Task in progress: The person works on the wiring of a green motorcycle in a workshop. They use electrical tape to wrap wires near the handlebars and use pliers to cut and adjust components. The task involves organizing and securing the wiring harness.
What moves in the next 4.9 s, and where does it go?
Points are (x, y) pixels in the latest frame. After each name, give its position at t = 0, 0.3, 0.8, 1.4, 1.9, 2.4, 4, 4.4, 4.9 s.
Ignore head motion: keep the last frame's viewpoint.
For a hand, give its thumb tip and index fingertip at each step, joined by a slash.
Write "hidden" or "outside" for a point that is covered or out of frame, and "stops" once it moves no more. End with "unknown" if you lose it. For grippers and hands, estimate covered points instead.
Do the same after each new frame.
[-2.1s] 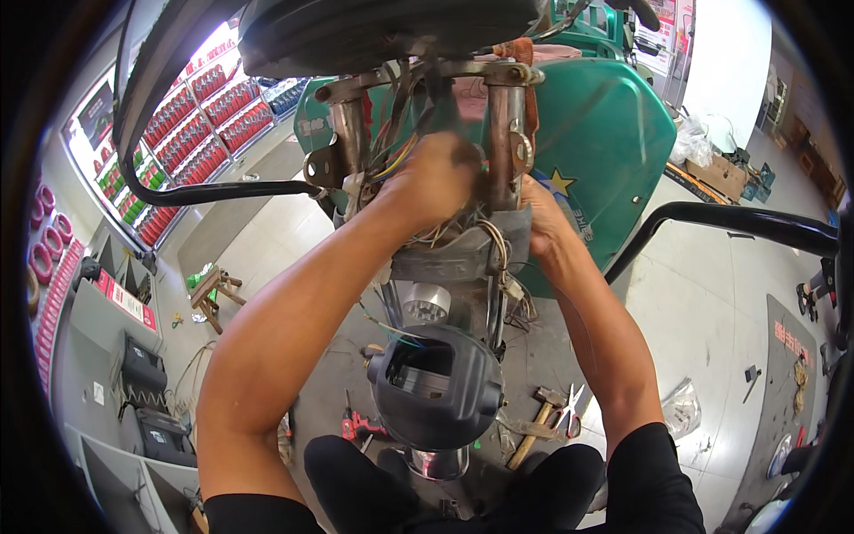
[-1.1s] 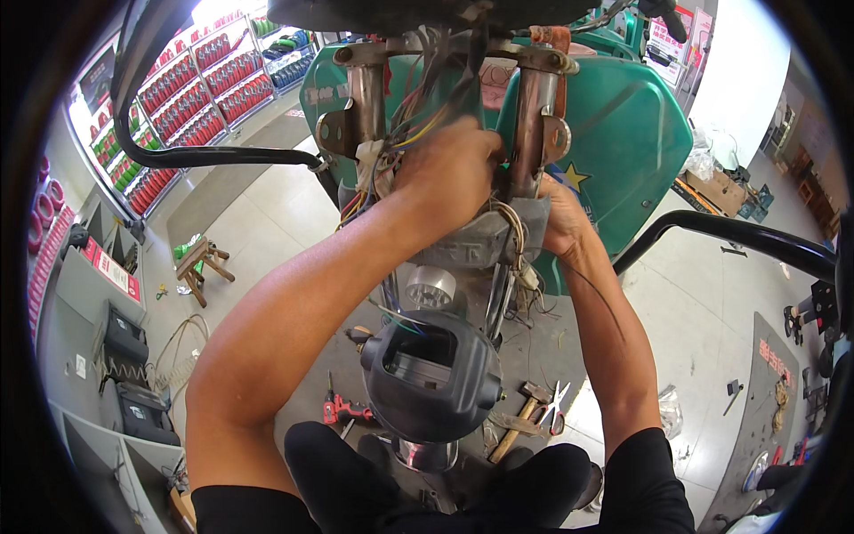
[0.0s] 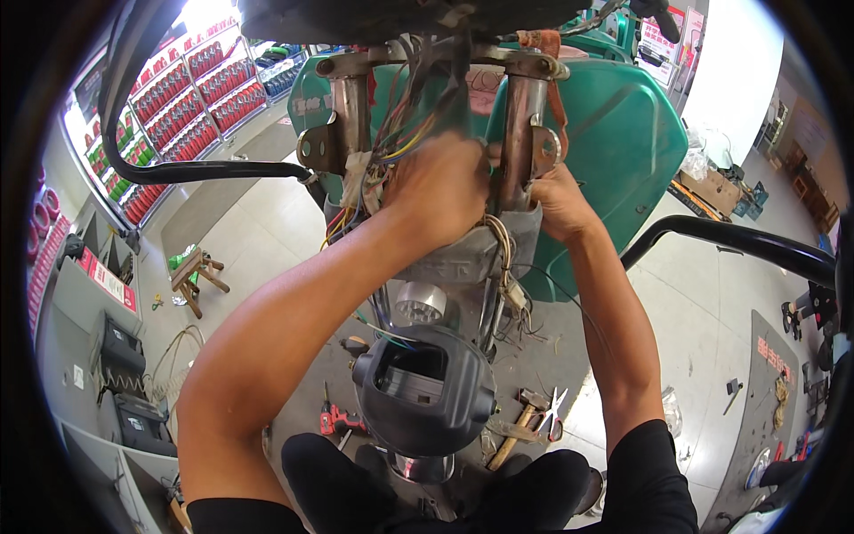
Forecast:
multicolored wiring harness: (478, 220) (475, 221) (474, 222) (476, 223) (470, 227) (458, 228) (433, 223) (437, 227) (471, 227)
left hand: (480, 178)/(471, 169) (477, 180)/(469, 170) (479, 180)/(469, 168) (475, 188)/(469, 174) (468, 176)/(474, 168) (467, 181)/(478, 174) (487, 190)/(475, 183) (484, 195)/(478, 184) (478, 189)/(472, 180)
right hand: (504, 186)/(495, 160) (500, 184)/(490, 156) (498, 178)/(489, 163) (497, 174)/(490, 164) (492, 160)/(490, 144) (491, 157)/(487, 143) (505, 199)/(506, 177) (511, 184)/(507, 173) (500, 176)/(492, 167)

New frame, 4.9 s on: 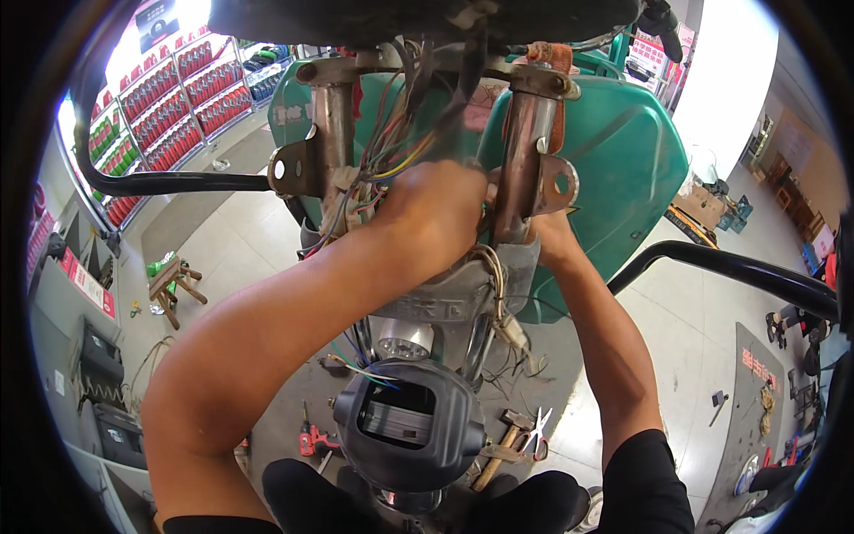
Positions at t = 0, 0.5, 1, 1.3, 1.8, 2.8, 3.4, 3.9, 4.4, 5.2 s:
multicolored wiring harness: (460, 254) (462, 250) (452, 255) (428, 255) (419, 246) (411, 254) (410, 248) (430, 237) (454, 243) (409, 237)
left hand: (470, 214)/(463, 203) (464, 201)/(472, 197) (464, 206)/(467, 199) (470, 210)/(462, 204) (467, 217)/(446, 220) (486, 210)/(459, 222) (487, 159)/(467, 198) (462, 205)/(478, 188) (453, 232)/(466, 204) (320, 271)/(303, 253)
right hand: (493, 198)/(485, 188) (494, 181)/(485, 183) (491, 192)/(481, 182) (490, 225)/(484, 189) (481, 228)/(485, 201) (490, 205)/(487, 194) (487, 205)/(479, 194) (492, 196)/(482, 184) stops

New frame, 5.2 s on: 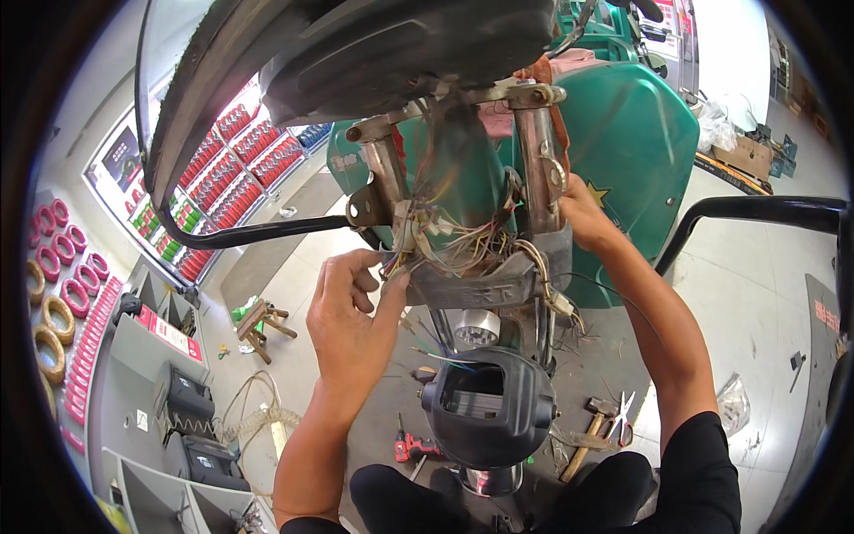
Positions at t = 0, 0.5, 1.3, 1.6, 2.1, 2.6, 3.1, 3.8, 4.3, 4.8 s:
multicolored wiring harness: (464, 244) (465, 247) (465, 245) (464, 247) (467, 243) (467, 245) (504, 245) stops
left hand: (396, 281)/(380, 269) (374, 262)/(374, 265) (376, 275)/(371, 281) (381, 273)/(376, 275) (412, 249)/(408, 239) (400, 244)/(393, 243) (512, 219)/(514, 196) (506, 215)/(502, 204) stops

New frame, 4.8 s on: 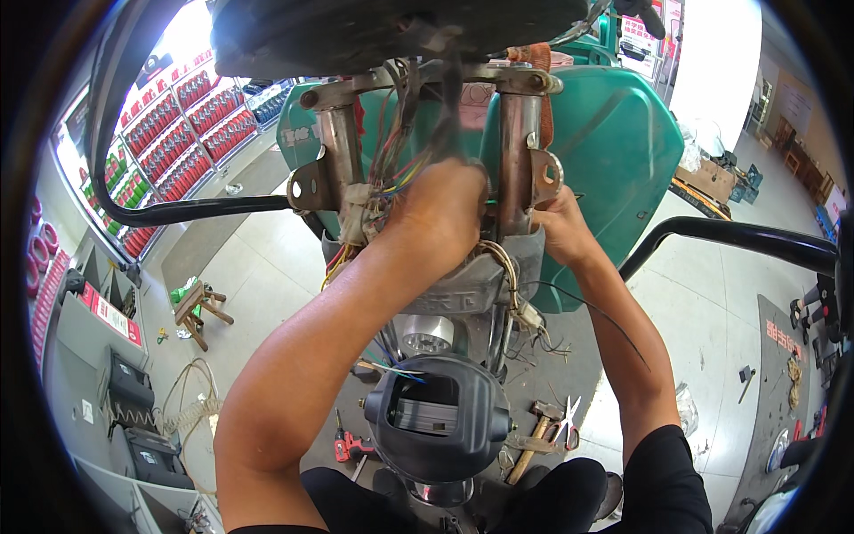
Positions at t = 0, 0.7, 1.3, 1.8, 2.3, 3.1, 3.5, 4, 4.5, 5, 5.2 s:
multicolored wiring harness: (467, 248) (473, 247) (478, 216) (475, 231) (471, 248) (478, 246) (474, 249) (481, 249) stops
left hand: (473, 206)/(470, 194) (477, 199)/(477, 191) (467, 189)/(473, 176) (487, 177)/(485, 167) (470, 196)/(472, 185) (473, 212)/(470, 195) (475, 206)/(470, 194) (470, 207)/(468, 194) (472, 200)/(462, 189) stops
right hand: (508, 210)/(504, 196) (513, 249)/(504, 224) (538, 227)/(541, 213) (559, 247)/(558, 231) (500, 216)/(494, 190) (493, 206)/(495, 177) (501, 206)/(485, 180) (510, 193)/(501, 169) (512, 185)/(505, 156) (510, 195)/(507, 183) (509, 206)/(503, 194)

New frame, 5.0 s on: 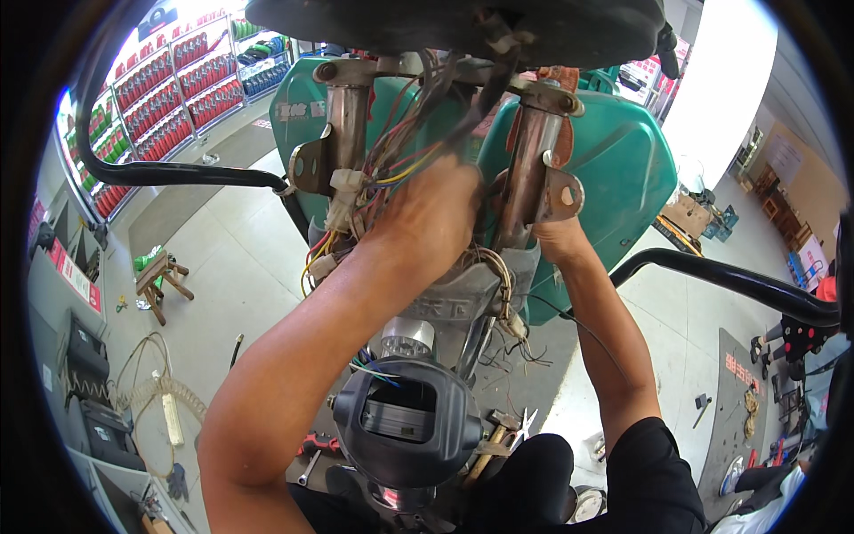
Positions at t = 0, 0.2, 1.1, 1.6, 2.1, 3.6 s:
right hand: (502, 206)/(501, 194) (499, 216)/(496, 205) (480, 211)/(481, 191) (495, 198)/(484, 173) (505, 200)/(510, 152) (514, 222)/(506, 204)

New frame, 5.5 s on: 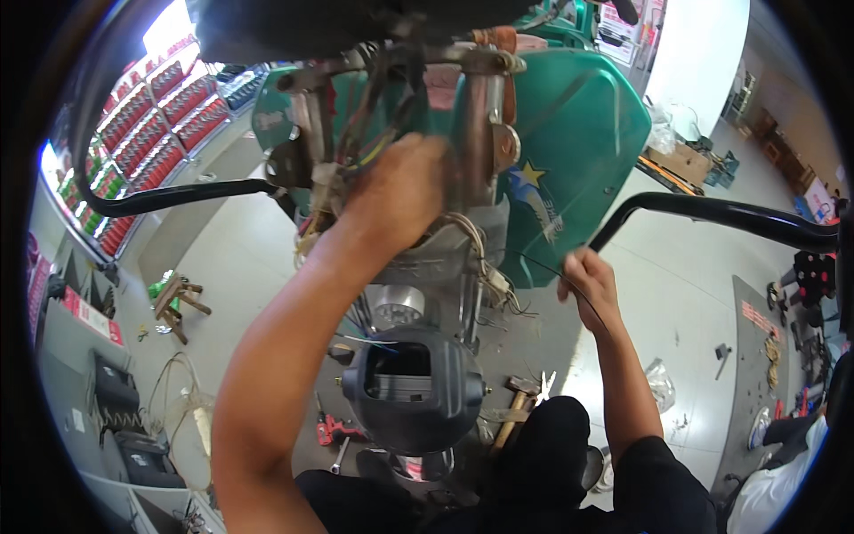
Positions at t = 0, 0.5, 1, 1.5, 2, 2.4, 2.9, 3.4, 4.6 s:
green electrical tape roll: hidden hidden (333, 516) (326, 510) (272, 499) (337, 498) (351, 492) stops
multicolored wiring harness: (430, 227) (388, 197) stops
left hand: (444, 167)/(446, 159) (191, 423)/(186, 400) (353, 531)/(345, 533) (333, 512)/(328, 512) (288, 519)/(276, 512) (356, 525)/(337, 514) (375, 513)/(353, 503) stops
right hand: (567, 258)/(567, 268) (560, 330)/(561, 335) (578, 325)/(576, 311) (580, 335)/(589, 338) (375, 523)/(370, 513) (361, 526)/(349, 515) (379, 509)/(371, 500) (377, 509)/(375, 500) (379, 507)/(366, 494)

